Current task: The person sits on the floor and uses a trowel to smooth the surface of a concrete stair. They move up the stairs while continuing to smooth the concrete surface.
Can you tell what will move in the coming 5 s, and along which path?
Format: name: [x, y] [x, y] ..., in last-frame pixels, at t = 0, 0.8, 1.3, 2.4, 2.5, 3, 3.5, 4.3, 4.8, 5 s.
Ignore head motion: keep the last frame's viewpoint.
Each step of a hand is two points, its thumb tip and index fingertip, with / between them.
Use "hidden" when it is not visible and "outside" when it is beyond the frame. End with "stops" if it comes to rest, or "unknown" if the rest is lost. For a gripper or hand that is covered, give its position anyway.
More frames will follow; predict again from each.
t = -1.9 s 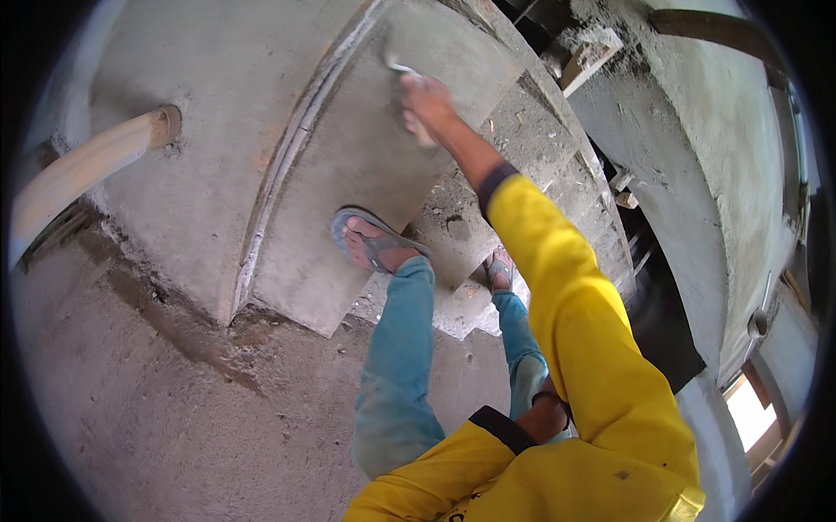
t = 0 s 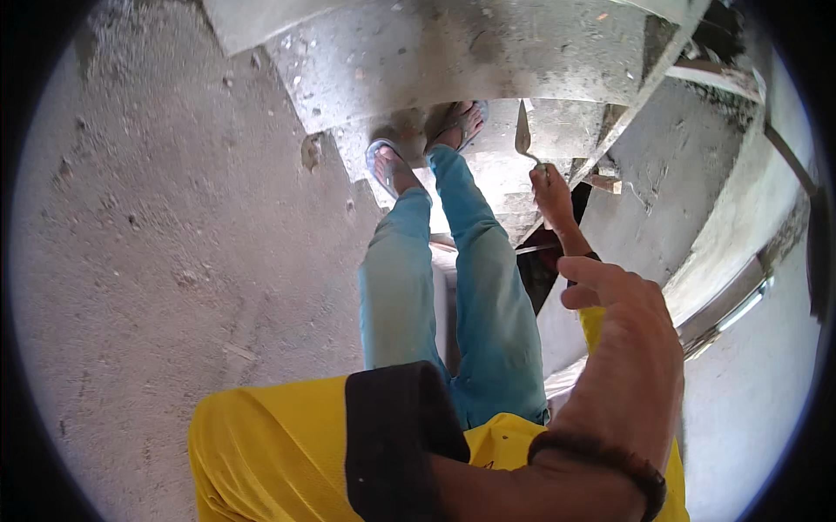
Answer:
metal trowel with wooden handle: [528, 151] [425, 113] [338, 117] [319, 77] [286, 89] [280, 76] [297, 68] [396, 62] [400, 79] [398, 92]
left hand: [600, 264]/[600, 235] [420, 290]/[404, 267] [429, 278]/[415, 254] [427, 273]/[417, 251] [427, 272]/[417, 251] [423, 273]/[414, 251] stops
right hand: [529, 172]/[532, 172] [422, 128]/[432, 129] [347, 130]/[357, 127] [320, 93]/[325, 94] [304, 94]/[309, 97] [295, 79]/[301, 85] [310, 75]/[318, 76] [394, 82]/[393, 78] [399, 102]/[406, 100] [395, 116]/[407, 111]

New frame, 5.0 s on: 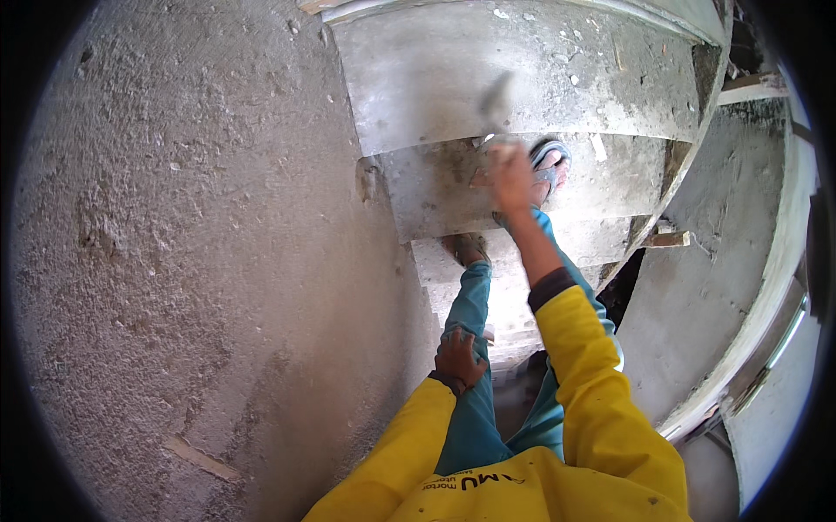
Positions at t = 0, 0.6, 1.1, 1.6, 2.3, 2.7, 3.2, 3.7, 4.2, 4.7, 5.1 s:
metal trowel with wooden handle: [494, 117] [376, 180] [522, 129] [578, 134] [616, 124] [516, 57] [491, 87] [495, 144] [475, 59] [618, 62] [605, 63]
right hand: [491, 145]/[500, 145] [399, 196]/[403, 189] [531, 162]/[537, 158] [574, 157]/[569, 159] [603, 126]/[599, 125] [512, 78]/[510, 79] [510, 116]/[513, 112] [517, 166]/[519, 161] [506, 83]/[506, 81] [610, 81]/[604, 76] [608, 83]/[602, 82]

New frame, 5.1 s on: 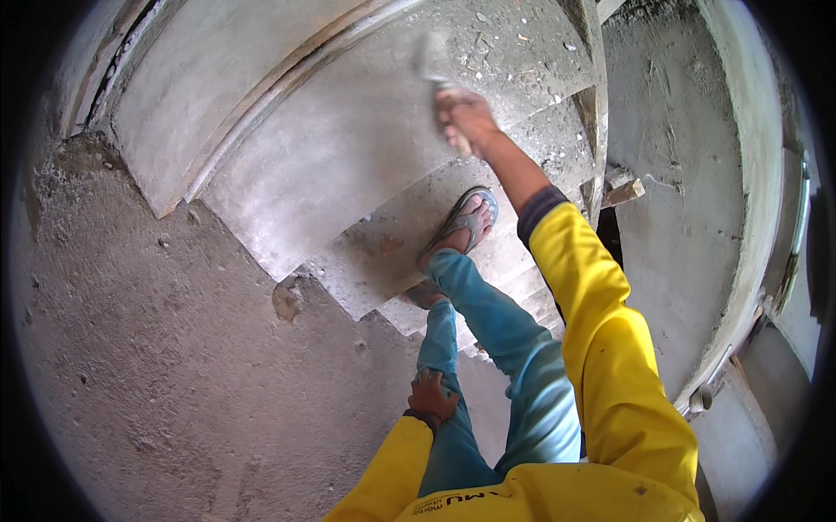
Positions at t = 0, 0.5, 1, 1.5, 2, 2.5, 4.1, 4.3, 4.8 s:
metal trowel with wooden handle: [428, 76] [416, 86] [506, 123] [465, 139] [414, 123] [493, 42] [467, 48] [539, 27] [521, 12]
right hand: [441, 97]/[439, 97] [439, 113]/[436, 111] [504, 150]/[500, 150] [482, 178]/[479, 171] [428, 137]/[427, 138] [505, 59]/[499, 66] [480, 59]/[475, 63] [543, 37]/[535, 41] [511, 18]/[504, 23]

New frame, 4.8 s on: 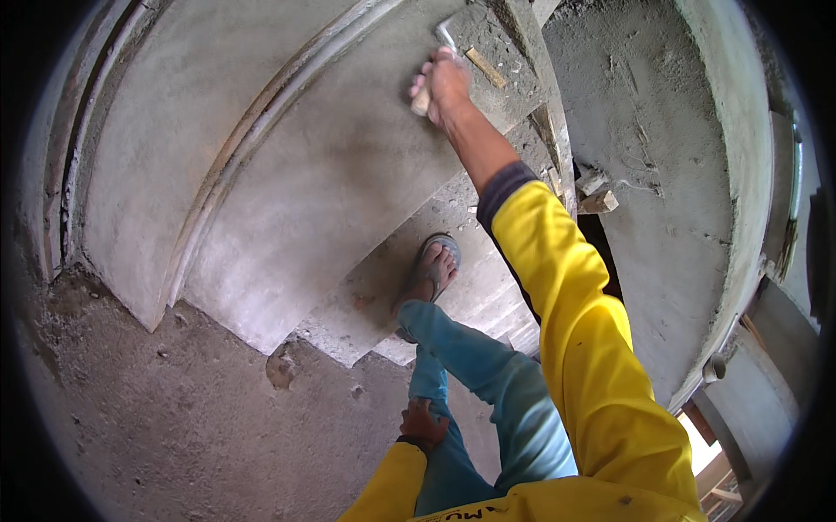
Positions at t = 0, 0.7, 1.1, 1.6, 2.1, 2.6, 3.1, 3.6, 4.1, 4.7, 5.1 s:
metal trowel with wooden handle: [444, 35] [499, 117] [459, 85] [471, 56] [457, 40] [504, 135] [525, 143] [517, 123] [521, 87] [507, 32] [519, 37]
right hand: [434, 47]/[427, 54] [487, 126]/[480, 127] [455, 103]/[450, 109] [470, 70]/[468, 80] [468, 54]/[464, 63] [498, 146]/[491, 150] [540, 170]/[546, 166] [549, 142]/[550, 137] [546, 110]/[544, 98] [521, 63]/[523, 51] [524, 75]/[526, 63]

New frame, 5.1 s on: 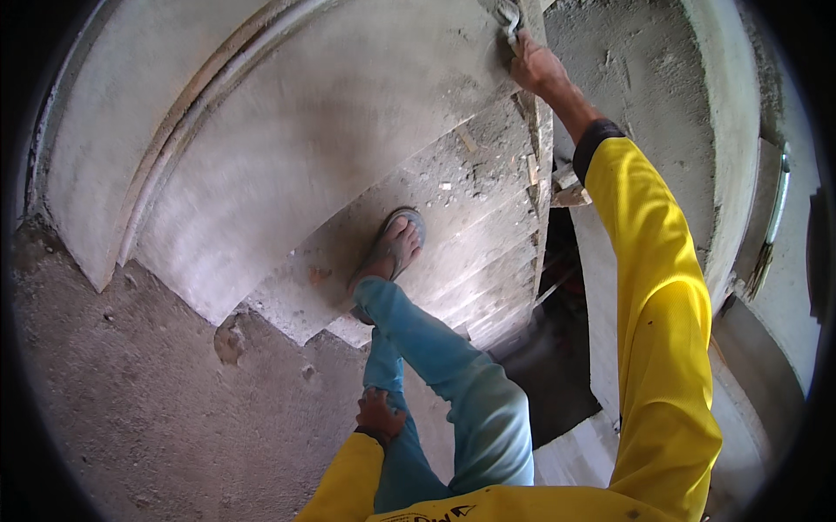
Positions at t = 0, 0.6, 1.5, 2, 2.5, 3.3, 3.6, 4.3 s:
metal trowel with wooden handle: [508, 21] [477, 73] [455, 85] [488, 134] [381, 204] [379, 277] [363, 313] [308, 334]
left hand: [401, 413]/[382, 393] [404, 415]/[385, 395] [404, 417]/[387, 398] [407, 418]/[388, 399] [408, 418]/[391, 399] [414, 417]/[395, 401] [416, 416]/[397, 402] [416, 422]/[396, 414]
right hand: [507, 58]/[511, 48] [506, 80]/[501, 78] [480, 115]/[476, 103] [501, 169]/[503, 160] [417, 227]/[416, 216] [384, 300]/[396, 290] [367, 319]/[375, 313] [321, 348]/[326, 337]

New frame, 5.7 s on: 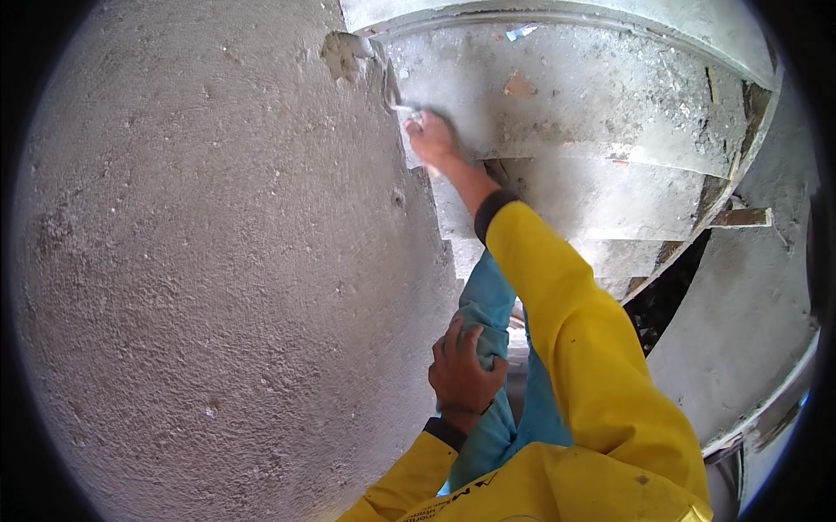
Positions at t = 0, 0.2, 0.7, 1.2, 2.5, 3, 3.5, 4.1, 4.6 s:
metal trowel with wooden handle: [395, 103] [420, 109] [455, 91] [528, 86] [464, 161] [502, 159] [533, 176] [479, 96] [503, 88]
left hand: [490, 360]/[473, 331] [490, 356]/[472, 328] [489, 356]/[471, 327] [489, 359]/[473, 332] [493, 361]/[479, 337] [488, 362]/[475, 339] [497, 359]/[485, 333] [717, 332]/[741, 303] [748, 273]/[759, 241]
right hand: [393, 141]/[401, 140] [408, 131]/[420, 130] [445, 111]/[449, 116] [507, 102]/[503, 108] [474, 195]/[482, 181] [490, 189]/[498, 184] [527, 197]/[536, 188] [490, 115]/[488, 112] [512, 112]/[518, 105]

